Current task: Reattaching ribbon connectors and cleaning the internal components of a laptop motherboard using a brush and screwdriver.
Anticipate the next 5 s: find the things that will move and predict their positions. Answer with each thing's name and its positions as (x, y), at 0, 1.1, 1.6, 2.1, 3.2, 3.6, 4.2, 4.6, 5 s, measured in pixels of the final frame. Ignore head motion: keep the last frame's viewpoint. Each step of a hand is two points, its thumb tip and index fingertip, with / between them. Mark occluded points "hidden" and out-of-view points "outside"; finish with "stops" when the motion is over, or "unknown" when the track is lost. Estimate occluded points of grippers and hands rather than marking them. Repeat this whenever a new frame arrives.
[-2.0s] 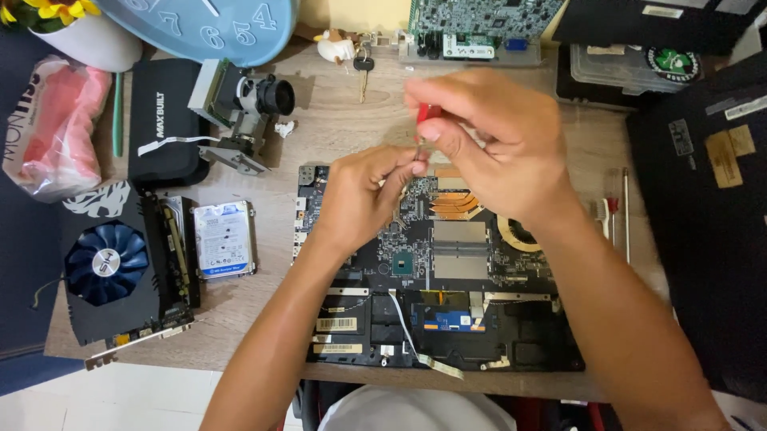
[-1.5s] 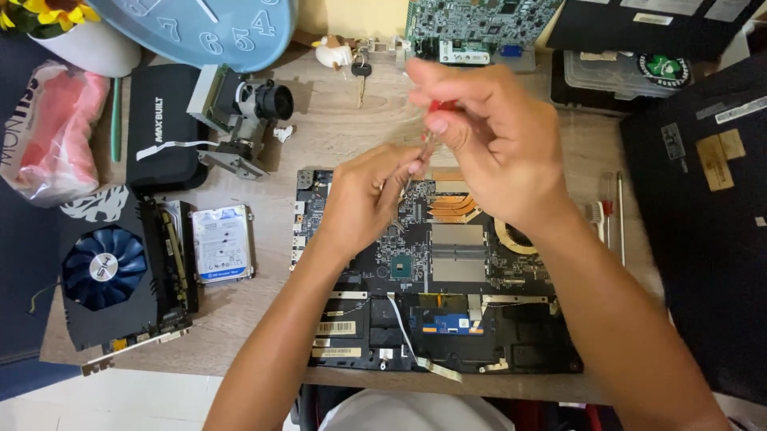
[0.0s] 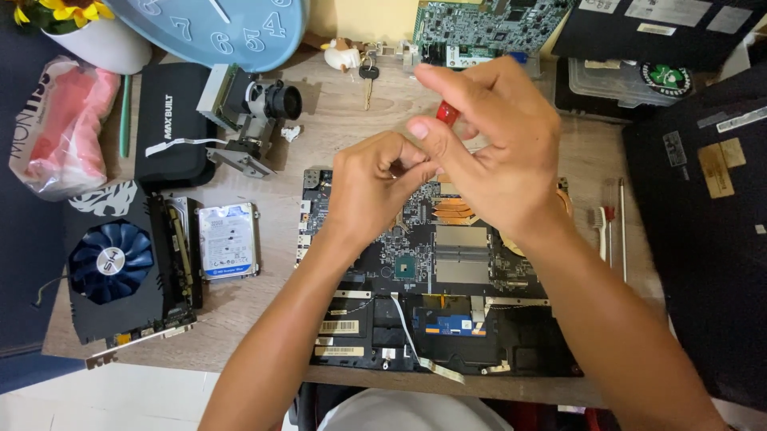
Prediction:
red-handled screwdriver: (441, 123) (701, 158) (614, 157) (505, 142) (446, 154) (460, 130) (476, 129) (467, 129) (457, 132)
left hand: (439, 165)/(415, 175) (423, 204)/(410, 167) (408, 198)/(407, 173) (404, 198)/(399, 176) (405, 198)/(402, 174) (417, 195)/(413, 158) (463, 160)/(468, 148) (458, 159)/(429, 174) (447, 157)/(450, 156)
right hand: (415, 120)/(425, 76) (718, 142)/outside (608, 150)/(630, 130) (507, 136)/(521, 110) (438, 137)/(450, 111) (463, 132)/(461, 101) (461, 124)/(473, 87) (453, 129)/(459, 68) (446, 129)/(442, 92)

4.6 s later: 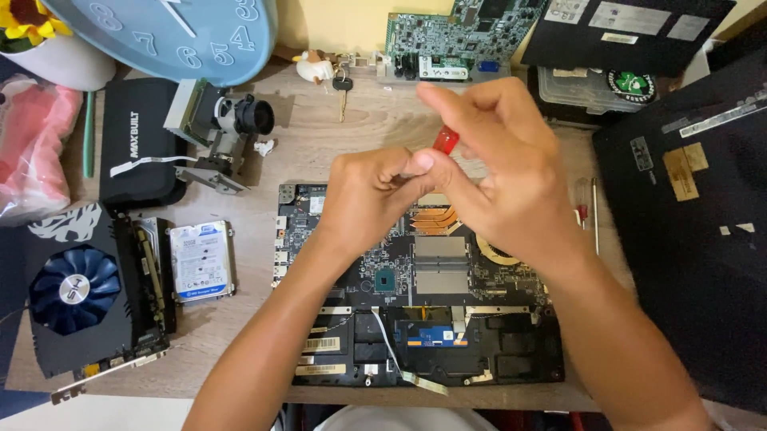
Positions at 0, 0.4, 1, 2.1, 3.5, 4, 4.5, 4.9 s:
red-handled screwdriver: (441, 148) (432, 151) (456, 156) (455, 181) (442, 177) (438, 183) (444, 178) (479, 168)
left hand: (435, 176)/(407, 191) (424, 174)/(427, 173) (441, 191)/(442, 170) (435, 215)/(447, 202) (433, 211)/(431, 209) (438, 210)/(410, 220) (437, 213)/(445, 200) (456, 214)/(463, 191)
right hand: (426, 150)/(429, 92) (419, 151)/(413, 115) (437, 152)/(444, 93) (439, 184)/(434, 130) (442, 178)/(425, 147) (423, 182)/(422, 162) (444, 177)/(431, 140) (472, 174)/(472, 128)

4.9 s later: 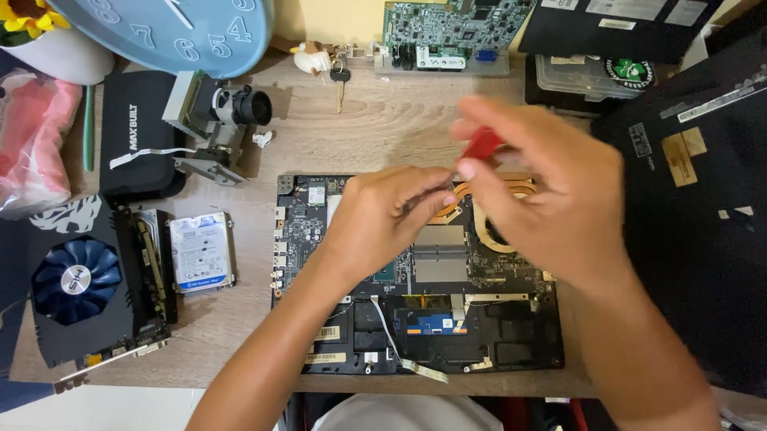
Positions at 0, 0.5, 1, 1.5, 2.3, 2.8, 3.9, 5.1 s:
red-handled screwdriver: (473, 153) (540, 148) (538, 153) (530, 160) (531, 155) (529, 148) (527, 146) (527, 152)
left hand: (451, 200)/(458, 177) (497, 188)/(509, 172) (498, 189)/(508, 174) (493, 193)/(514, 172) (509, 192)/(517, 178) (505, 186)/(506, 190) (512, 181)/(513, 176) (506, 183)/(510, 172)
right hand: (466, 158)/(464, 110) (538, 142)/(548, 100) (536, 150)/(539, 106) (524, 158)/(524, 122) (539, 147)/(527, 109) (544, 156)/(530, 114) (560, 151)/(525, 121) (551, 154)/(531, 118)

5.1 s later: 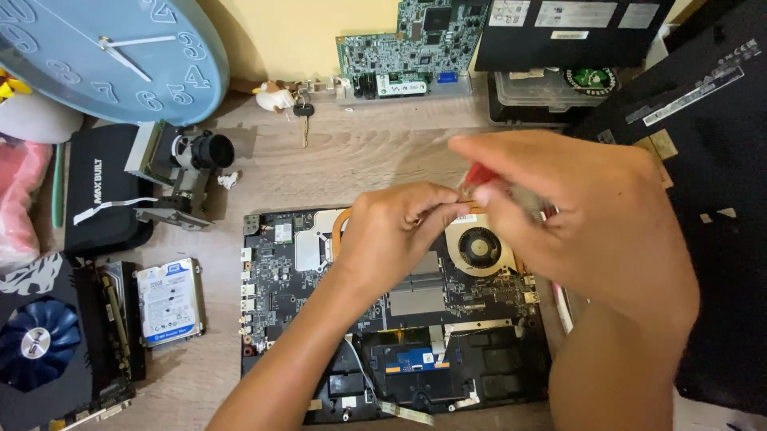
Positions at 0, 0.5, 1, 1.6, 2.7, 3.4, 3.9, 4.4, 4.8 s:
red-handled screwdriver: (472, 181) (494, 184) (479, 183) (503, 179) (580, 165) (598, 173) (535, 178) (528, 187) (524, 184)
left hand: (462, 212)/(465, 200) (472, 217)/(474, 202) (469, 215)/(453, 213) (436, 225)/(463, 209) (432, 223)/(421, 223) (171, 289)/(156, 303) (205, 276)/(202, 267) (348, 238)/(362, 238) (370, 229)/(370, 231)
right hand: (489, 184)/(461, 148) (484, 184)/(465, 150) (462, 186)/(464, 156) (497, 181)/(476, 135) (571, 161)/(574, 97) (611, 156)/(604, 133) (521, 179)/(525, 112) (518, 188)/(522, 123) (515, 188)/(513, 120)

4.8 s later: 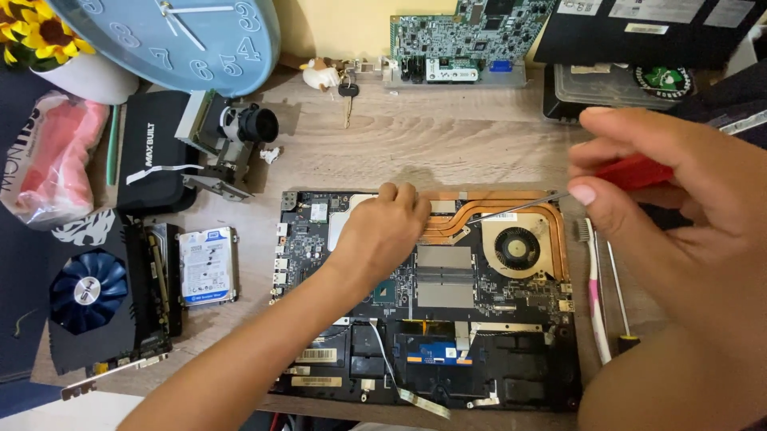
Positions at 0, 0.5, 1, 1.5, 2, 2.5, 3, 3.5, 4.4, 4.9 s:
red-handled screwdriver: (596, 182) (598, 185) (604, 186) (610, 188) (608, 188) (609, 186) (611, 186) (614, 185) (618, 184) (621, 183)
left hand: (407, 214)/(407, 216) (409, 215)/(409, 208) (396, 215)/(407, 213) (403, 212)/(410, 206) (412, 211)/(407, 210) (392, 216)/(417, 201) (409, 210)/(410, 206) (394, 214)/(419, 198) (202, 248)/(194, 249) (181, 257)/(184, 265)
right hand: (584, 186)/(593, 112) (586, 187)/(595, 118) (590, 186)/(602, 117) (598, 189)/(607, 121) (593, 191)/(604, 121) (596, 190)/(603, 123) (597, 189)/(607, 122) (598, 188)/(609, 122) (606, 189)/(618, 117) (610, 185)/(622, 116)

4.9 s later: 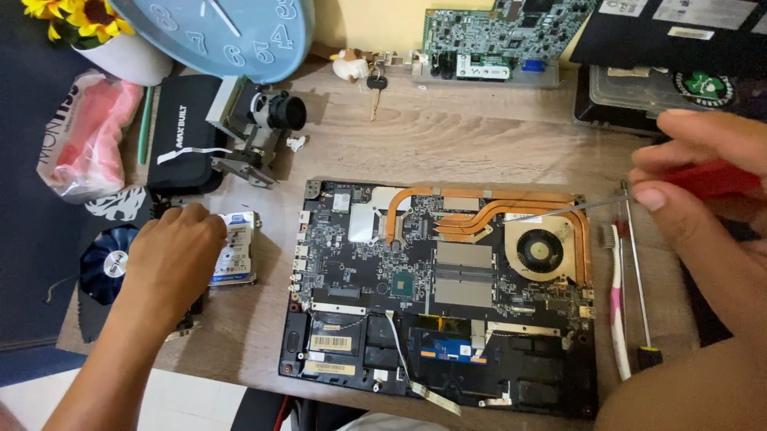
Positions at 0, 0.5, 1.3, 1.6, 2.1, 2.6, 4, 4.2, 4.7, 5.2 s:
red-handled screwdriver: (659, 188) (662, 186) (664, 187) (664, 187) (661, 187) (671, 190) (683, 190) (688, 192) (766, 225) (676, 264)
left hand: (202, 238)/(205, 246) (316, 240)/(326, 240) (416, 236)/(422, 230) (428, 232)/(424, 228) (419, 238)/(427, 228) (425, 232)/(427, 227) (208, 242)/(212, 246) (206, 244)/(209, 248) (268, 224)/(264, 207) (479, 229)/(492, 188)
right hand: (648, 189)/(667, 119) (648, 189)/(673, 115) (648, 188)/(672, 118) (647, 188)/(673, 118) (647, 187)/(670, 116) (655, 188)/(680, 117) (699, 179)/(693, 148) (692, 178)/(713, 176) outside (656, 260)/(681, 198)

